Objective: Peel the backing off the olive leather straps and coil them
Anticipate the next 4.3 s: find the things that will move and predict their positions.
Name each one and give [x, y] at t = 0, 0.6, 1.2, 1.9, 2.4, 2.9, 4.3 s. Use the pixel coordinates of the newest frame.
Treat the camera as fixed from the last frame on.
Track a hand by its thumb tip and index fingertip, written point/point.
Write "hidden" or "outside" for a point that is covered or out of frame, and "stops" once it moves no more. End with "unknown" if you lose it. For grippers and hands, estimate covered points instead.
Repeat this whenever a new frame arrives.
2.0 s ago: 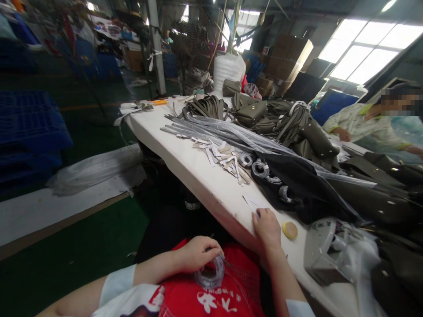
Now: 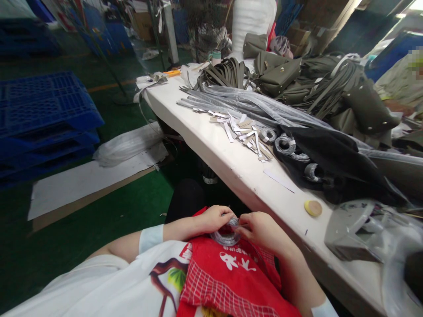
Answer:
olive strap in clear plastic film: [227, 232] [229, 235] [232, 233] [233, 219] [250, 222] [253, 221] [242, 204]
white paper strip: [235, 226] [239, 219] [241, 218] [246, 214] [265, 219] [268, 219] [244, 201]
left hand: [234, 215]/[236, 221] [239, 223]/[235, 227] [241, 220]/[235, 222] [247, 219]/[243, 215] [260, 214]/[251, 216] [261, 214]/[253, 215] [246, 202]/[245, 201]
right hand: [238, 228]/[239, 230] [236, 215]/[237, 223] [242, 217]/[239, 221] [248, 227]/[240, 217] [387, 244]/[372, 243] [369, 258]/[352, 254] [246, 208]/[242, 220]

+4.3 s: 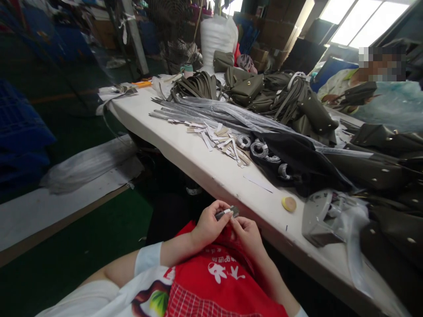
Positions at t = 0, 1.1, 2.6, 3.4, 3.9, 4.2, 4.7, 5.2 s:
olive strap in clear plastic film: [227, 214] [267, 184] hidden hidden hidden [287, 174] stops
olive strap in clear plastic film: hidden hidden hidden [249, 120] [228, 148] [206, 136] [218, 203] [212, 213]
white paper strip: [227, 211] [268, 177] hidden hidden hidden hidden hidden hidden
left hand: [230, 211]/[229, 210] [231, 185]/[234, 177] [218, 158]/[218, 156] [218, 162]/[218, 159] [212, 125]/[222, 136] unknown
right hand: [230, 218]/[228, 230] [264, 197]/[260, 189] [232, 123]/[229, 124] [260, 122]/[259, 127] [263, 171]/[257, 174] [296, 165]/[300, 172] [224, 156]/[220, 155] [222, 196]/[215, 194]

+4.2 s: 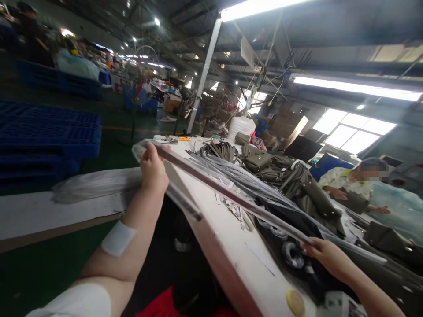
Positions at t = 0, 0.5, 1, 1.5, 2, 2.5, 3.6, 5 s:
olive strap in clear plastic film: [221, 190] [226, 256] [209, 274] [191, 298] [195, 290] [200, 292] [205, 293] [210, 251]
right hand: [300, 243]/[305, 252] [239, 212]/[235, 210] [222, 257]/[216, 252] [197, 288]/[191, 290] [216, 273]/[213, 269] [223, 281]/[218, 268] [223, 280]/[216, 278] [209, 294]/outside

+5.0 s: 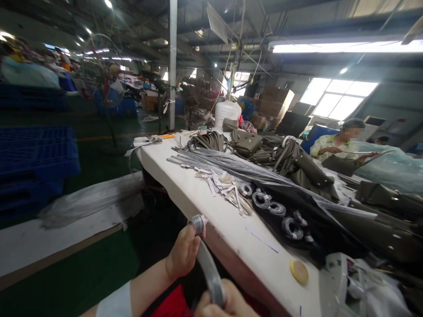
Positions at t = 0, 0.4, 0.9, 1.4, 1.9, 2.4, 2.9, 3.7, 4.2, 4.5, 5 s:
olive strap in clear plastic film: [204, 251] [213, 256] [220, 243] [202, 242] [216, 249] [214, 234] [209, 256] [219, 283] outside outside outside
left hand: [201, 241]/[207, 239] [208, 233]/[218, 260] [215, 241]/[212, 265] [202, 216]/[213, 220] [215, 228]/[213, 262] [219, 236]/[217, 239] [216, 235]/[215, 258] [227, 264]/[231, 263] [221, 305]/[220, 315] [220, 295]/[223, 300] [212, 295]/[215, 303]
right hand: [205, 297]/outside [212, 264]/[207, 260] [237, 248]/[235, 234] [194, 287]/[185, 297] [233, 246]/[227, 239] [219, 268]/[217, 288] [229, 249]/[227, 269] [220, 284]/[220, 287] [262, 243]/[260, 239] [264, 242]/[264, 240] [264, 243]/[266, 241]

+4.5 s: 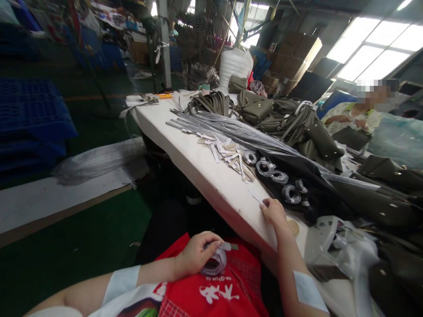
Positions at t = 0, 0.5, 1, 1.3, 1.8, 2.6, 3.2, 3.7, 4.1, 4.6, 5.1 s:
olive strap in clear plastic film: [213, 260] [211, 261] [211, 262] [210, 259] [208, 261] [209, 266] [210, 264] [214, 264] [212, 263] [223, 243] [237, 240]
white paper strip: [258, 201] [264, 205] [223, 230] [222, 259] [219, 251] [217, 249] [216, 248] [217, 255] [212, 247] [241, 231] [291, 240]
left hand: [221, 244]/[223, 247] [214, 243]/[216, 248] [218, 242]/[221, 248] [217, 238]/[220, 244] [215, 240]/[217, 247] [222, 245]/[221, 252] [224, 240]/[219, 251] [225, 246]/[218, 242] [224, 256]/[221, 251] [236, 228]/[234, 230] [247, 231]/[242, 229]
right hand: [262, 205]/[263, 203] [263, 206]/[264, 205] [238, 236]/[237, 242] [235, 267]/[243, 278] [222, 257]/[225, 259] [218, 238]/[218, 248] [225, 238]/[222, 248] [222, 246]/[227, 252] [226, 249]/[223, 252] [237, 250]/[233, 227] [351, 259]/[344, 259]

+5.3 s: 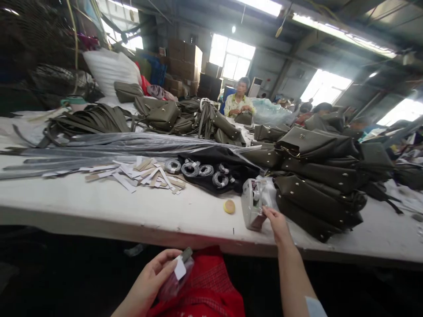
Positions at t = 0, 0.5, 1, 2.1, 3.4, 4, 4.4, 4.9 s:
olive strap in clear plastic film: [175, 276] [181, 273] [176, 270] [159, 267] [159, 266] [163, 280] [161, 265] [155, 263]
white paper strip: [180, 268] [187, 269] [182, 267] [168, 265] [168, 265] [168, 267] [169, 267] hidden
left hand: [182, 259]/[182, 256] [188, 259]/[188, 257] [183, 258]/[184, 256] [161, 264]/[169, 260] [166, 265]/[174, 257] [169, 259]/[175, 253] [168, 267]/[174, 259] [167, 267]/[173, 262]
right hand: [263, 207]/[261, 211] [263, 225]/[263, 230] [256, 231]/[258, 234] [185, 259]/[188, 264] [180, 264]/[187, 267] [172, 270]/[179, 277] [181, 263]/[184, 270] [177, 269]/[184, 277]

